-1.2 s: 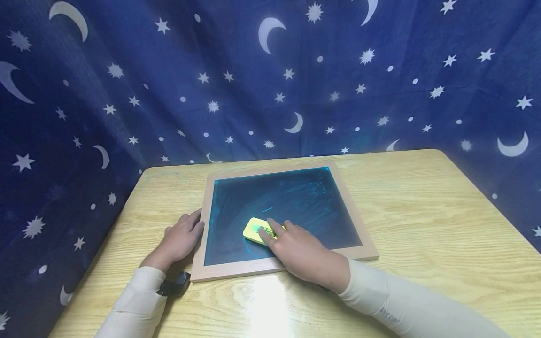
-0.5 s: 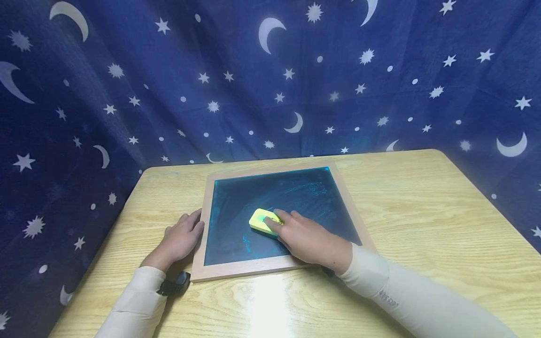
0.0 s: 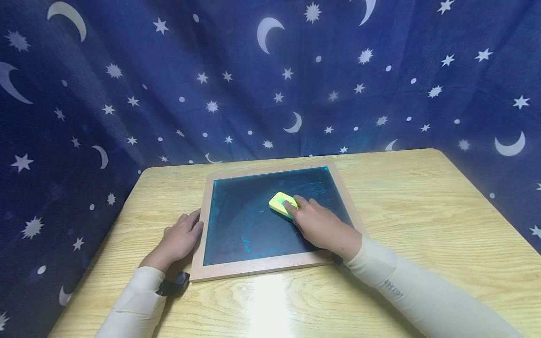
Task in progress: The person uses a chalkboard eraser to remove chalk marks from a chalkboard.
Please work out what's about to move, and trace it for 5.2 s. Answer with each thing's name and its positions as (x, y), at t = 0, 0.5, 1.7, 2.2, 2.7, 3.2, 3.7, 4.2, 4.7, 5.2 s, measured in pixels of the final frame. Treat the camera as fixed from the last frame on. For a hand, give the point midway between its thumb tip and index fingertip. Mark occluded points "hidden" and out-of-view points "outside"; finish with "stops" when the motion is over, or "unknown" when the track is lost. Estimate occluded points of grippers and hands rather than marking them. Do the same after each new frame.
yellow chalkboard eraser: (285, 206) (306, 196) (288, 202) (267, 215) (252, 232) (257, 227) (282, 215) (311, 211) (315, 210) (340, 189)
right hand: (292, 212) (312, 203) (295, 210) (278, 222) (263, 240) (268, 235) (293, 223) (322, 219) (324, 217) (346, 196)

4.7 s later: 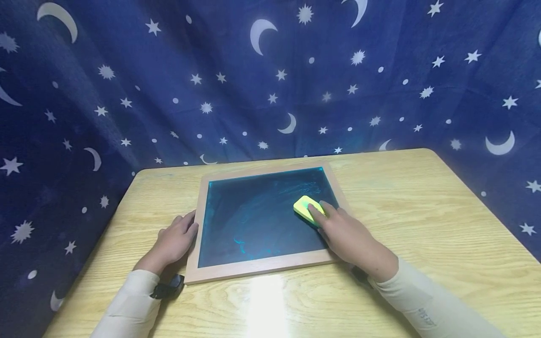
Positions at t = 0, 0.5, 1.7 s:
yellow chalkboard eraser: (309, 210) (334, 189) (359, 192)
right hand: (318, 217) (340, 196) (363, 198)

